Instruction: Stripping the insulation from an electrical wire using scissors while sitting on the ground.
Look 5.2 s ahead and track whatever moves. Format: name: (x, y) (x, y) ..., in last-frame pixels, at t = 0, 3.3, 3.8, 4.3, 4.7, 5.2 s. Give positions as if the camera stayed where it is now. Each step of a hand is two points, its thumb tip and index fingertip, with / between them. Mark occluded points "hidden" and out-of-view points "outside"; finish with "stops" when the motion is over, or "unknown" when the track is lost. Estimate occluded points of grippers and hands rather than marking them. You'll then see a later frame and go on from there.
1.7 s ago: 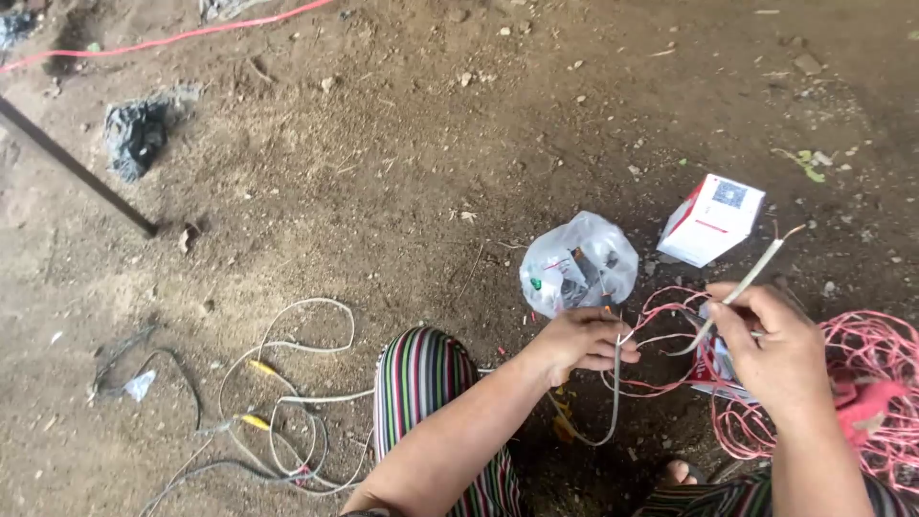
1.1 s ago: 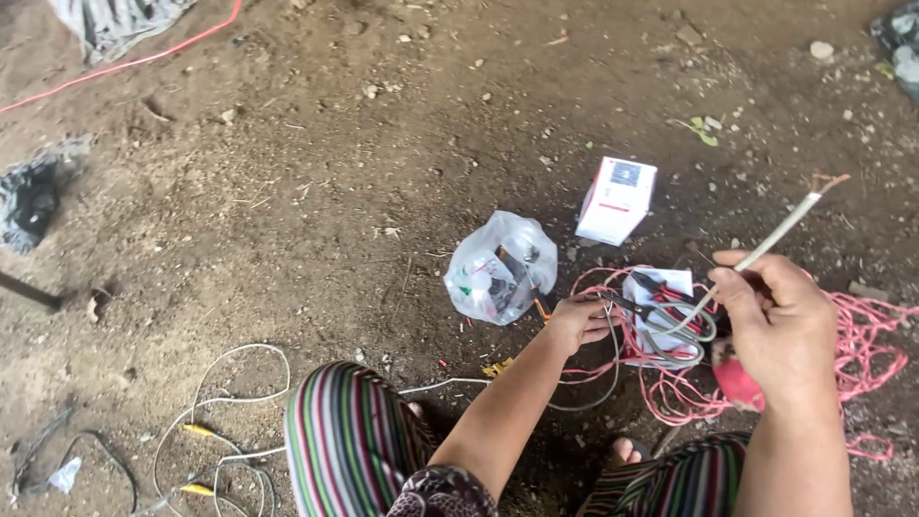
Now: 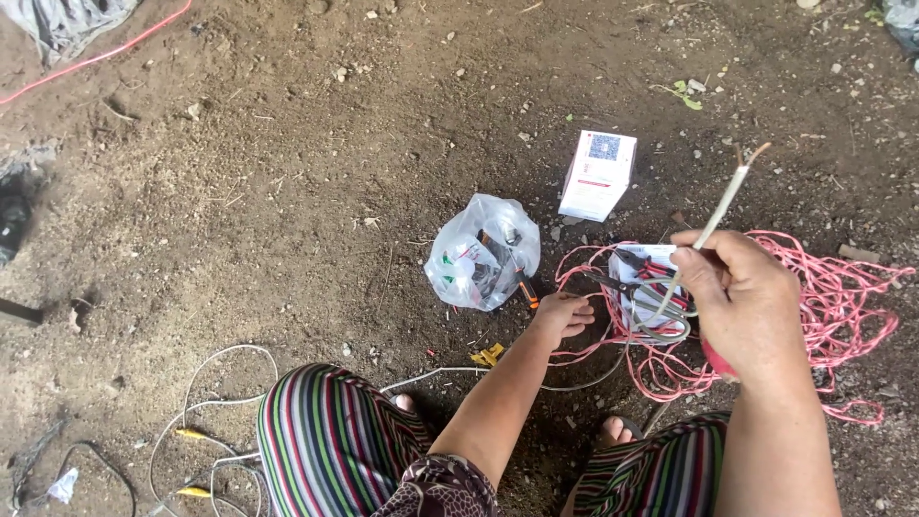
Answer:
short white cable piece: (704, 237) (389, 321) (434, 293) (417, 273) (370, 270) (346, 261)
left hand: (584, 300)/(586, 302) (452, 347)/(459, 345) (409, 295)/(400, 263) (403, 279)/(434, 293) (370, 265)/(403, 273) (347, 269)/(373, 245)
right hand: (681, 259)/(680, 238) (516, 370)/(521, 317) (532, 329)/(523, 335) (482, 372)/(473, 381) (549, 310)/(552, 295) (758, 311)/(745, 301)

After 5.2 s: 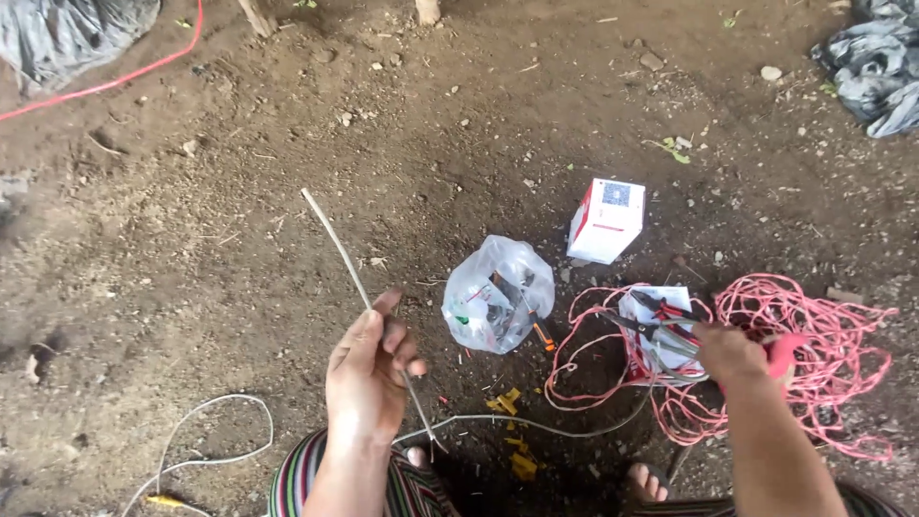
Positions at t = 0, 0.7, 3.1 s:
short white cable piece: (370, 309) (415, 312) (362, 270)
left hand: (373, 317)/(398, 292) (414, 326)/(439, 304) (365, 296)/(384, 267)
right hand: (750, 347)/(734, 338) (690, 354)/(677, 317) unknown

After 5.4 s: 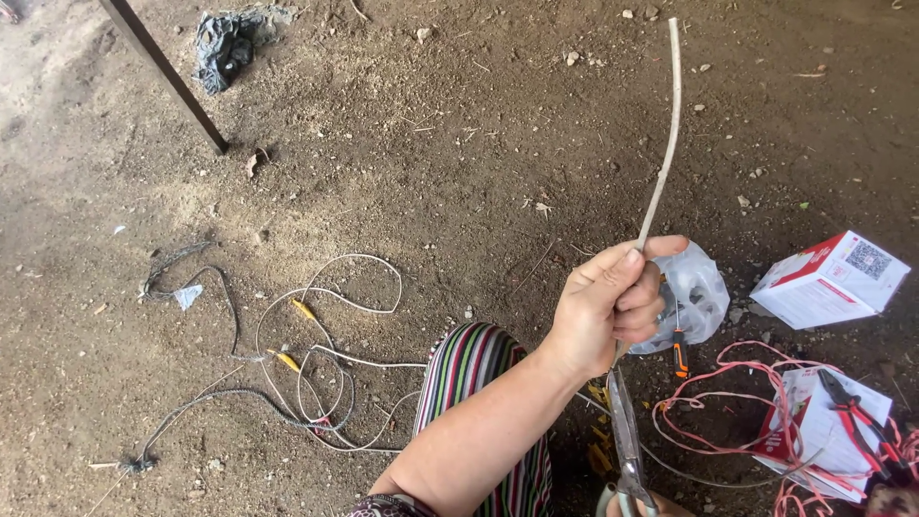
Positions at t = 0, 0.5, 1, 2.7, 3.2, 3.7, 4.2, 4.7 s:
short white cable piece: (652, 208) (700, 226) (666, 201) (708, 356) (725, 377) (646, 387) (674, 410) (696, 376)
large scissors with pale green handles: hidden hidden (625, 463) hidden (725, 451) (739, 451) (757, 446) (748, 442)
left hand: (634, 255)/(672, 238) (657, 271)/(703, 262) (643, 251)/(684, 242) (745, 364)/(752, 371) (754, 377)/(784, 387) (712, 338)/(748, 344) (725, 360)/(739, 352) (729, 366)/(742, 357)

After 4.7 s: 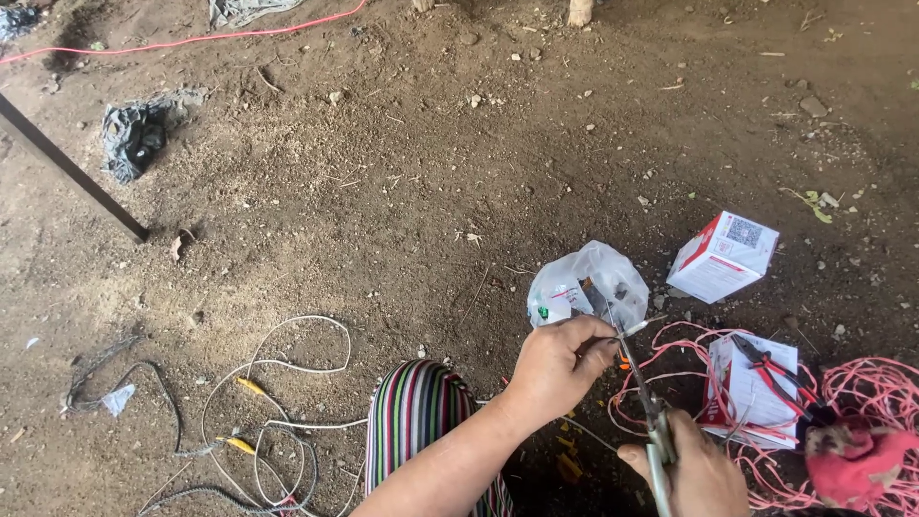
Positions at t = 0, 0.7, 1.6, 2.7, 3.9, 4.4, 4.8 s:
short white cable piece: (582, 366) (591, 384) (597, 381) (606, 388) (610, 385) (620, 382) (588, 415)
large scissors with pale green handles: (655, 419) (670, 425) (670, 425) (679, 426) (691, 435) (697, 432) (702, 449)
left hand: (605, 352)/(612, 342) (631, 379)/(636, 379) (631, 370)/(631, 369) (634, 376)/(634, 360) (632, 369)/(634, 369) (649, 363)/(640, 354) (644, 375)/(654, 394)
right hand: (624, 456)/(668, 431) (621, 473)/(690, 424) (631, 480)/(693, 429) (650, 447)/(680, 443) (661, 464)/(694, 469) (671, 455)/(688, 462) (676, 475)/(704, 460)

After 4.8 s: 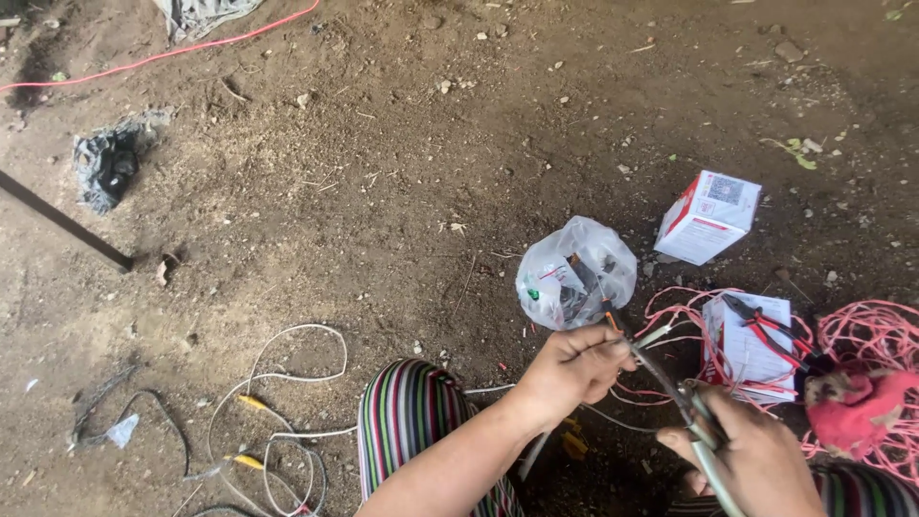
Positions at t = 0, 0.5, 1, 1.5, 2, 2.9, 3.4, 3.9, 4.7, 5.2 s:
short white cable piece: (567, 395) (583, 349) (583, 354) (582, 352) (564, 352) (579, 347) (556, 401) (575, 360) (540, 405) (565, 368)
large scissors with pale green handles: (689, 412) (671, 396) (672, 396) (669, 400) (667, 399) (663, 395) (683, 418) (676, 403) (674, 408) (675, 413)
left hand: (619, 348)/(630, 366) (612, 346)/(610, 334) (609, 334)/(619, 342) (606, 327)/(616, 342) (603, 328)/(597, 317) (600, 330)/(601, 319) (607, 351)/(615, 365) (604, 343)/(602, 340) (597, 332)/(610, 344) (601, 340)/(612, 356)
right hand: (665, 442)/(692, 423) (641, 413)/(683, 409) (646, 418)/(687, 415) (646, 420)/(681, 427) (642, 419)/(677, 421) (631, 408)/(675, 409) (655, 447)/(691, 421) (653, 424)/(687, 428) (650, 421)/(685, 430) (652, 438)/(683, 431)

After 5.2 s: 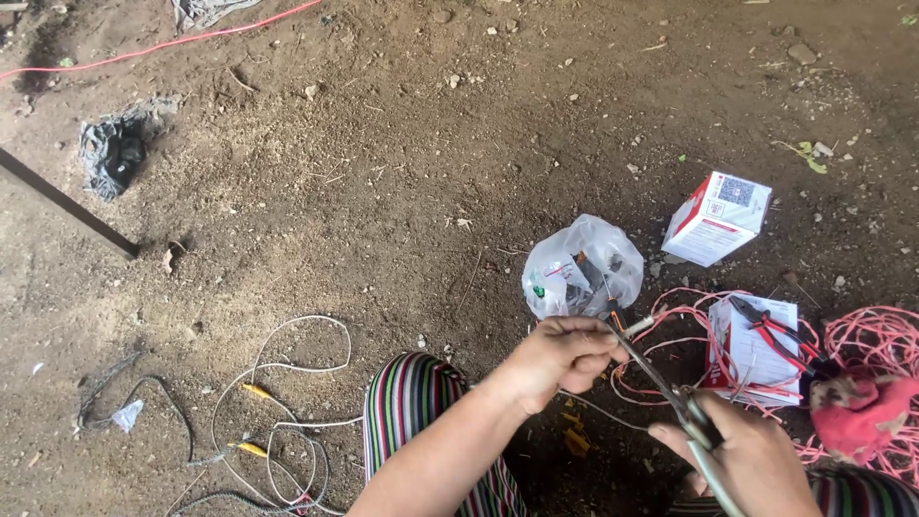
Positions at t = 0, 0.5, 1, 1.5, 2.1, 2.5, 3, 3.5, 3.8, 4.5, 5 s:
short white cable piece: (574, 366) (569, 343) (564, 350) (588, 386) (586, 360) (583, 315) (580, 307) (576, 291) (581, 285) (523, 245) (508, 236)
large scissors with pale green handles: (685, 414) (686, 409) (745, 426) (740, 397) (776, 378) (750, 379) (745, 379) (746, 378) (729, 380) (644, 412) (658, 407)
left hand: (612, 339)/(623, 355) (598, 321)/(616, 330) (607, 334)/(621, 323) (646, 386)/(656, 384) (664, 391)/(669, 378) (644, 360)/(658, 358) (634, 346)/(644, 344) (621, 330)/(629, 334) (632, 341)/(636, 342) (567, 279)/(575, 287) (559, 276)/(565, 285)
right hand: (661, 438)/(693, 432) (664, 456)/(681, 395) (696, 416)/(729, 388) (693, 409)/(706, 374) (719, 389)/(719, 368) (690, 392)/(692, 369) (686, 394)/(688, 373) (697, 382)/(692, 370) (670, 397)/(681, 367) (664, 445)/(613, 451) (628, 435)/(661, 406)

